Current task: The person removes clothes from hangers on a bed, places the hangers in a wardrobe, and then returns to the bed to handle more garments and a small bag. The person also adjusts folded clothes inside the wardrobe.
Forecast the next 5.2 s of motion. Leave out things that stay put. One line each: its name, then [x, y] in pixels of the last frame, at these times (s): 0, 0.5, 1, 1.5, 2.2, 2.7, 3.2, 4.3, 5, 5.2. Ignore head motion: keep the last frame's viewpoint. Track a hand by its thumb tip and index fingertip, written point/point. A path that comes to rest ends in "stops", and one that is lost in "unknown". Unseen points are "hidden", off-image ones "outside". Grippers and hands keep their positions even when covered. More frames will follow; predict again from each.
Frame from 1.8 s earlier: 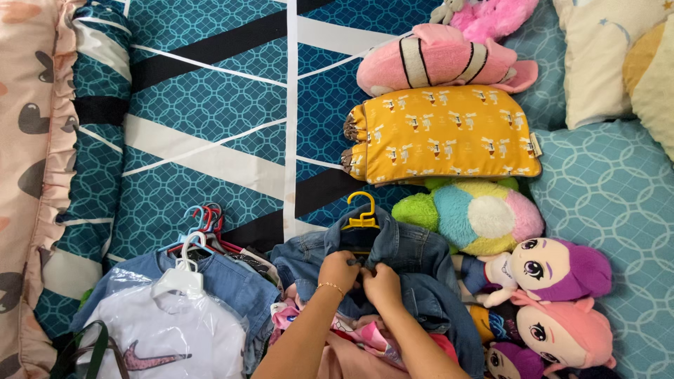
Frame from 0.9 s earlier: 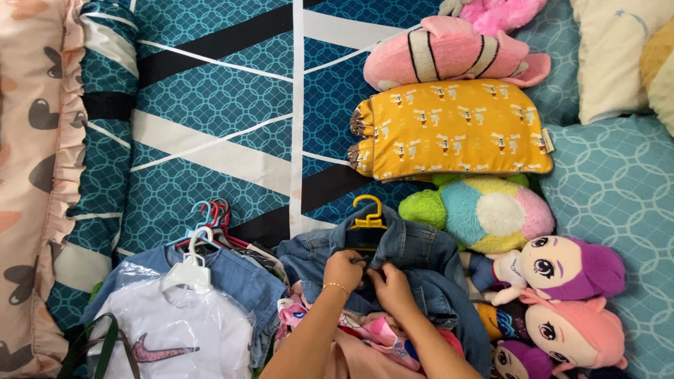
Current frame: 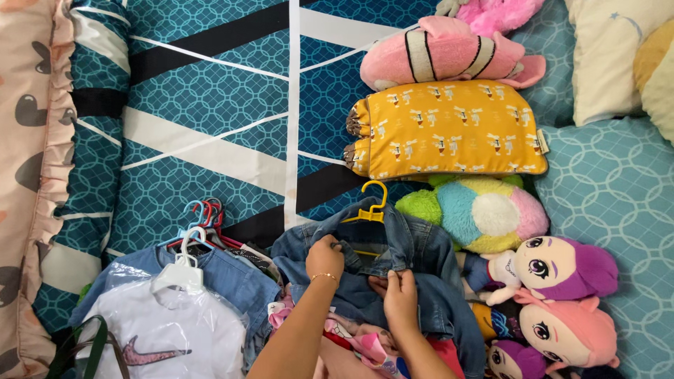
yellow plastic hanger: [369, 217] [369, 217] [369, 217] [369, 217] [362, 225] [364, 264] [369, 259] outside outside outside
left hand: [338, 246]/[336, 244] [326, 238]/[327, 230] [348, 289]/[352, 276] [327, 265]/[328, 268] [317, 242]/[305, 233] [317, 251]/[303, 238] [304, 231]/[303, 226] outside outside outside
right hand: [392, 272]/[388, 272] [414, 274]/[408, 273] [360, 269]/[359, 265] [390, 304]/[387, 303] [376, 209]/[381, 204] [412, 260]/[404, 253] [426, 253]/[420, 248] [378, 375]/[370, 359] outside outside

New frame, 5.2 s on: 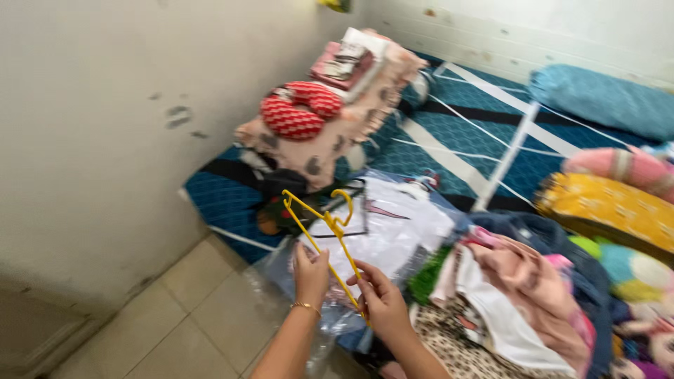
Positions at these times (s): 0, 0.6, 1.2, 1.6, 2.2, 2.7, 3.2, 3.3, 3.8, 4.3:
yellow plastic hanger: [329, 251] [92, 259] outside hidden hidden hidden hidden hidden hidden hidden
left hand: [325, 250]/[304, 241] [133, 288]/[111, 275] outside outside unknown
right hand: [360, 282]/[355, 264] [163, 296]/[152, 274] outside outside unknown

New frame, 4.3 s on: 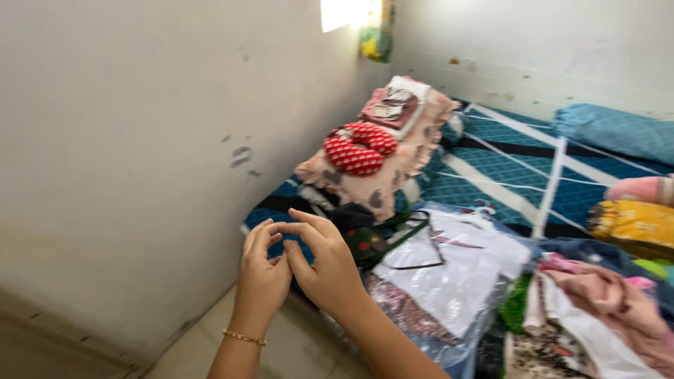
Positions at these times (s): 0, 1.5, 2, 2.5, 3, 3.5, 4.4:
white Nike shirt in plastic cover: [448, 263] [448, 263] [444, 261] [444, 264] [435, 270] [446, 287] [438, 284]
blue denim dress with patches: hidden [510, 219] [510, 219] [510, 219] [510, 219] [470, 230] [466, 228]
left hand: [290, 241]/[279, 222] [464, 216]/[461, 210] [454, 193]/[451, 187] [471, 206]/[470, 206] [452, 208]/[453, 214] [454, 223]/[451, 227] [434, 218]/[431, 215]
right hand: [289, 246]/[285, 227] [486, 228]/[489, 225] [480, 233]/[489, 230] [483, 236]/[487, 230] [482, 243]/[484, 237] [499, 230]/[503, 226] [509, 204]/[515, 205]

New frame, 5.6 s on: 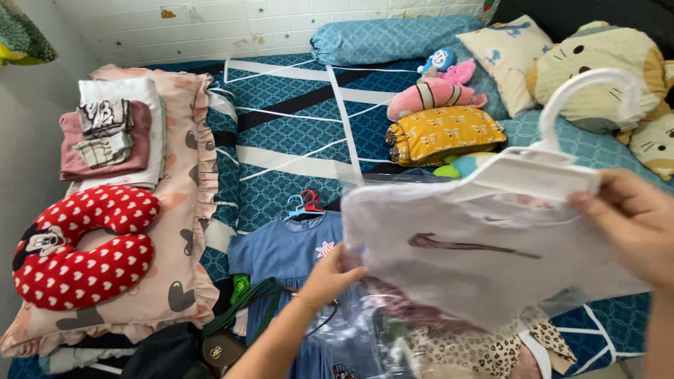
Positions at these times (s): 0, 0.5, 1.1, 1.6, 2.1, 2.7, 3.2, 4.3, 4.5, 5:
white Nike shirt in plastic cover: [479, 253] [601, 287] [480, 289] [489, 283] stops
blue denim dress with patches: [300, 279] [300, 279] [300, 279] [308, 278] [309, 299] [318, 326] [317, 327] [325, 334] stops
light blue plastic hanger: [296, 213] [296, 213] [296, 213] [296, 213] [291, 250] [296, 324] stops
left hand: [366, 272]/[365, 255] [491, 365]/[497, 371] [321, 279]/[321, 278] [282, 261]/[282, 260] [256, 257]/[256, 259] [281, 340]/[280, 321] [302, 324]/[302, 314] [314, 317]/[312, 314] [311, 320]/[311, 319] [311, 330]/[306, 329]
right hand: [580, 201]/[575, 191] [635, 152]/[631, 142] [429, 199]/[432, 188] [339, 228]/[346, 214] [359, 272]/[352, 262] [311, 314]/[317, 304] [316, 316]/[319, 312] [324, 314]/[324, 312] [331, 311]/[331, 310] [315, 304]/[321, 305]

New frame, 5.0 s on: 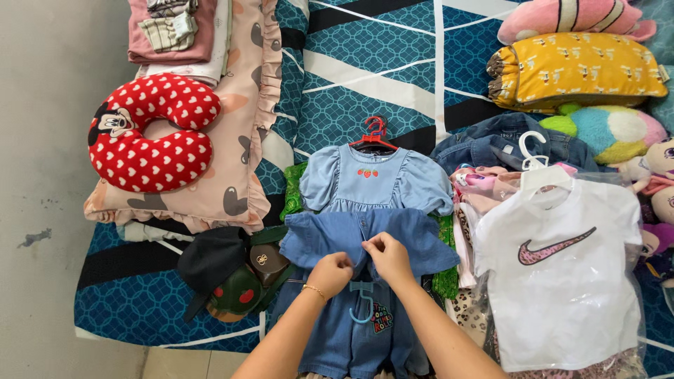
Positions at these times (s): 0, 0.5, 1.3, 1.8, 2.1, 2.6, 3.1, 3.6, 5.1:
blue denim dress with patches: [363, 276] [363, 279] [362, 283] [361, 284] [361, 288] [361, 289] [358, 287] [359, 286] [360, 308]
light blue plastic hanger: [361, 287] [361, 287] [361, 287] [361, 287] [361, 287] [361, 287] [361, 287] [370, 279] [375, 294]
left hand: [355, 267]/[350, 264] [359, 256]/[355, 253] [358, 266]/[356, 264] [361, 261]/[351, 256] [356, 265]/[352, 258] [356, 267]/[355, 261] [331, 247]/[324, 234] [294, 249]/[298, 243] [320, 194]/[315, 190]
right hand: [364, 243]/[370, 246] [366, 248]/[365, 253] [370, 242]/[380, 236] [364, 249]/[366, 252] [363, 256]/[363, 257] [364, 258]/[362, 261] [374, 258]/[367, 252] [394, 285]/[384, 275] [411, 161]/[419, 151]

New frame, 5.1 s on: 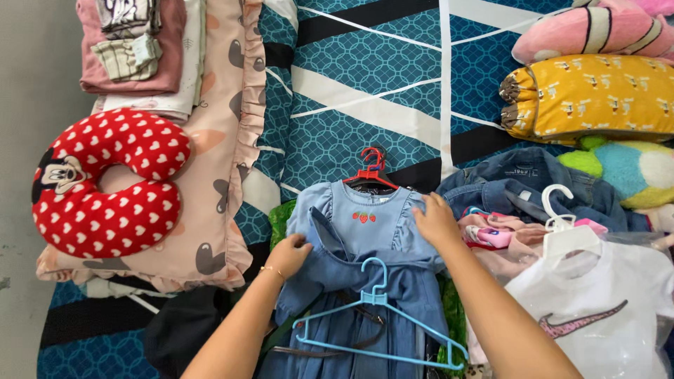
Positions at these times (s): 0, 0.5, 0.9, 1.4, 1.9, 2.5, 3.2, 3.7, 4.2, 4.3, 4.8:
light blue puff-sleeve dress: [366, 223] [346, 220] [367, 281] [367, 276] [366, 289] [364, 289] [365, 293] [365, 288] stops
red plastic hanger: [369, 176] [335, 203] [349, 338] [356, 347] stops
left hand: [309, 245]/[304, 238] [273, 216]/[273, 207] [333, 294]/[335, 278] [332, 304]/[340, 290] [350, 305]/[357, 302] [354, 311]/[356, 306] [356, 312]/[352, 308] [364, 321]/[356, 317] stops
right hand: [412, 209]/[422, 196] [408, 243]/[402, 229] [427, 334]/[411, 322] [359, 298]/[362, 292] [369, 313]/[369, 301] [369, 308]/[366, 303] [367, 318]/[363, 310] [361, 297]/[363, 301] [361, 288]/[360, 300] stops

